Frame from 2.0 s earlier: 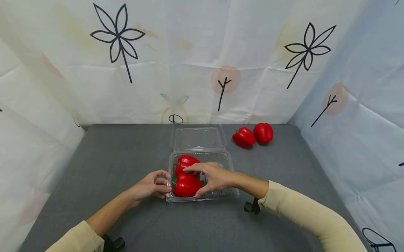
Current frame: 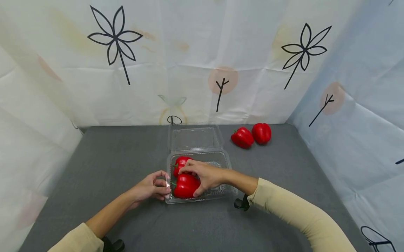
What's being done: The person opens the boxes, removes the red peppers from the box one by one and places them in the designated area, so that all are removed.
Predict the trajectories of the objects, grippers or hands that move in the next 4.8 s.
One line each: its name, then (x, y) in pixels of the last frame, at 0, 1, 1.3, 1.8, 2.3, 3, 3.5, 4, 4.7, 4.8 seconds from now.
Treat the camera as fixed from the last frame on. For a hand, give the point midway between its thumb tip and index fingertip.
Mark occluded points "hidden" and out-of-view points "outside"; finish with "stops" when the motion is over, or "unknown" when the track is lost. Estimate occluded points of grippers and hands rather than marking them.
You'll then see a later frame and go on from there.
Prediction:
red bell pepper: (187, 186) (192, 182) (198, 179) (213, 172) (228, 160) (250, 150) (264, 151) (272, 151) stops
right hand: (184, 186) (189, 182) (196, 179) (211, 172) (229, 159) (251, 149) (265, 149) (273, 148) (275, 147) (274, 145)

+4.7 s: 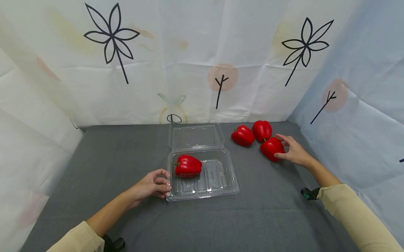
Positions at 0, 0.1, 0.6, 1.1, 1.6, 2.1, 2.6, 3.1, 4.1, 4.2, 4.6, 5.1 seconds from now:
red bell pepper: (189, 166) (189, 166) (189, 166) (189, 166) (189, 166) (187, 168) (186, 169) (187, 170) (197, 169) (200, 168) (214, 163) (231, 155)
right hand: (275, 145) (275, 144) (252, 138) (213, 153) (195, 165) (188, 168) (188, 166) (187, 166) (198, 165) (201, 165) (217, 160) (235, 154)

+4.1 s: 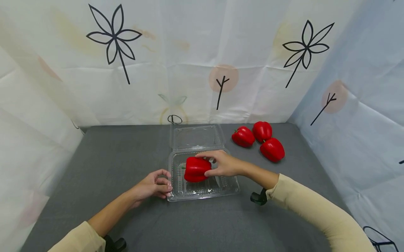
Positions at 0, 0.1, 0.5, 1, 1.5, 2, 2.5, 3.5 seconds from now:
red bell pepper: (198, 169) (201, 169) (215, 164) (231, 156) (247, 151) (254, 153) (253, 155) (253, 158)
right hand: (199, 166) (202, 165) (218, 161) (235, 155) (252, 150) (259, 152) (257, 155) (256, 158)

